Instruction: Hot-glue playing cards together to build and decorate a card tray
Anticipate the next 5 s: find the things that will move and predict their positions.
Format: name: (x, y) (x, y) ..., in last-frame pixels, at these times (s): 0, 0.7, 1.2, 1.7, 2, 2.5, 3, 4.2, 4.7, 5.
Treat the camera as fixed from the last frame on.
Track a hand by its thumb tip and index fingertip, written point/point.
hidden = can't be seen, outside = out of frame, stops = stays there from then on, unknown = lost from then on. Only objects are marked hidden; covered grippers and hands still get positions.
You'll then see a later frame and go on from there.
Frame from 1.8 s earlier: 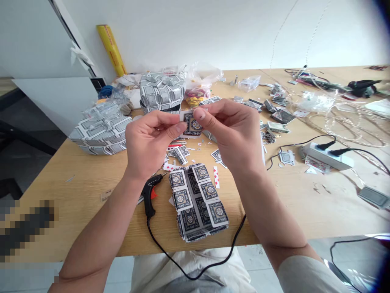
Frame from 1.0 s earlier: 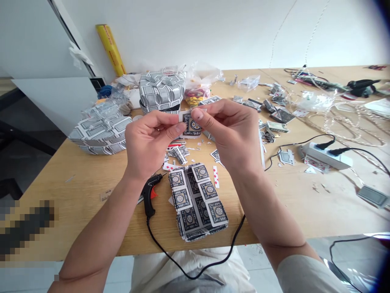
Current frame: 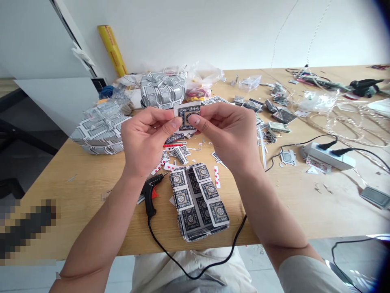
small square patterned playing-card piece: (190, 116) (186, 115) (184, 113) (189, 120) (189, 122) (188, 125) (185, 124) (178, 122) (183, 122) (185, 160)
left hand: (185, 120)/(174, 118) (182, 120)/(173, 117) (180, 118)/(171, 116) (186, 123)/(176, 119) (181, 119)/(180, 116) (181, 117)/(178, 117) (177, 113)/(176, 118) (167, 107)/(166, 115) (187, 121)/(183, 110) (189, 147)/(182, 155)
right hand: (187, 115)/(195, 120) (184, 117)/(193, 127) (184, 116)/(195, 136) (195, 105)/(193, 119) (195, 107)/(194, 120) (191, 111)/(190, 121) (179, 118)/(192, 136) (169, 148)/(175, 96) (172, 144)/(180, 101) (182, 181)/(182, 142)

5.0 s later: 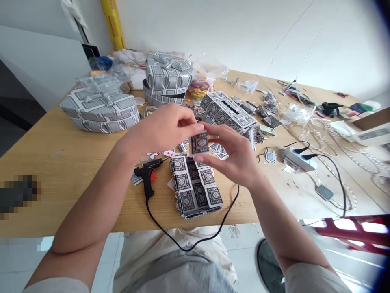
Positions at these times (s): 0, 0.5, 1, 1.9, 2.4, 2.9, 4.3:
small square patterned playing-card piece: (199, 142) (186, 204) stops
left hand: (206, 130)/(196, 137) (191, 159)/(181, 155) (190, 160)/(179, 155) (189, 157)/(184, 148) stops
right hand: (195, 161)/(199, 125) (186, 220)/(183, 193) (182, 221)/(179, 196) (182, 220)/(181, 196) (182, 219)/(181, 197) (182, 218)/(179, 196) (178, 216)/(178, 195)

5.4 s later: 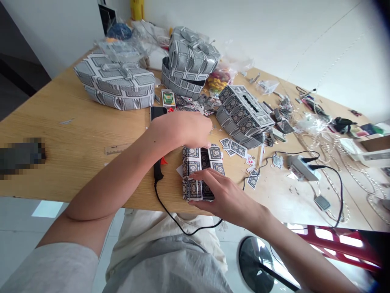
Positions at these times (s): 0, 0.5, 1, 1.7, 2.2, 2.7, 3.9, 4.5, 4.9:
small square patterned playing-card piece: (194, 190) (195, 189) (196, 188) (203, 189) (202, 190) stops
left hand: (207, 145)/(198, 142) (205, 145)/(198, 142) (221, 155)/(209, 163) (197, 200)/(203, 176) (193, 197)/(201, 186) (189, 197)/(196, 185) (187, 195)/(199, 186) (185, 196)/(197, 185) (187, 196)/(200, 188)
right hand: (191, 200)/(192, 181) (191, 201)/(191, 180) (192, 201)/(191, 178) (200, 198)/(198, 174) (199, 200)/(198, 179) (200, 199)/(199, 179) (210, 202)/(202, 181) stops

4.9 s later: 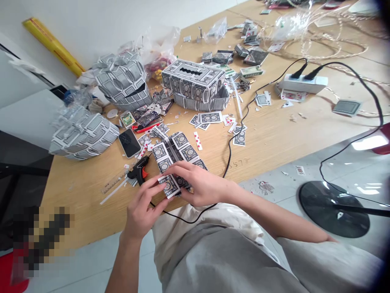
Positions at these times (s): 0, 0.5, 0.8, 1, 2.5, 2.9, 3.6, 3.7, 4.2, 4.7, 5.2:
small square patterned playing-card piece: (169, 186) (167, 186) (168, 186) (168, 186) (169, 183) (170, 187) (163, 176) (162, 176) (158, 175) (161, 176) (164, 177)
left hand: (166, 196)/(165, 186) (166, 197)/(165, 186) (168, 197)/(166, 185) (169, 197)/(166, 185) (172, 193)/(161, 172) (171, 197)/(166, 182) (158, 185)/(156, 179) (154, 183)/(155, 184) (151, 180)/(153, 186) (150, 181)/(156, 184) (149, 183)/(158, 183)
right hand: (183, 189)/(163, 178) (184, 190)/(162, 179) (182, 195)/(162, 180) (172, 202)/(161, 180) (169, 199)/(159, 180) (186, 192)/(187, 189) (176, 191)/(182, 196) (173, 191)/(179, 196) (171, 191)/(178, 196) stops

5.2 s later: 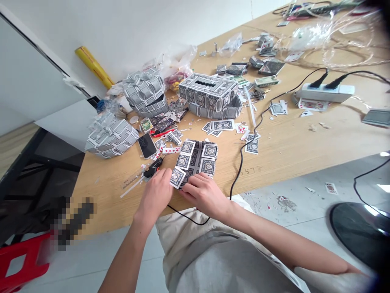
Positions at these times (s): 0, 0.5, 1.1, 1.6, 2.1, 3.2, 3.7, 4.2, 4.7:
left hand: (164, 181)/(171, 183) (167, 181)/(172, 181) (167, 183)/(171, 179) (164, 181)/(170, 179) (164, 181)/(170, 181) (164, 181)/(171, 180) (166, 180)/(172, 168) (167, 184)/(170, 160) (167, 186)/(172, 161)

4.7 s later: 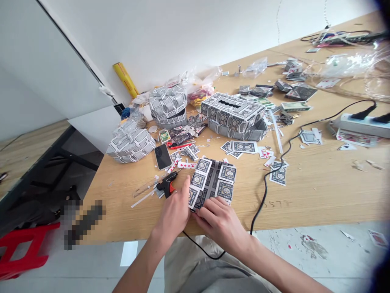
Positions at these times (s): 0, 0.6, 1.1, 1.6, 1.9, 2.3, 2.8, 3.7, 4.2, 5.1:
left hand: (180, 204)/(187, 177) (185, 204)/(190, 178) (185, 183)/(184, 187) (185, 185)/(183, 196) stops

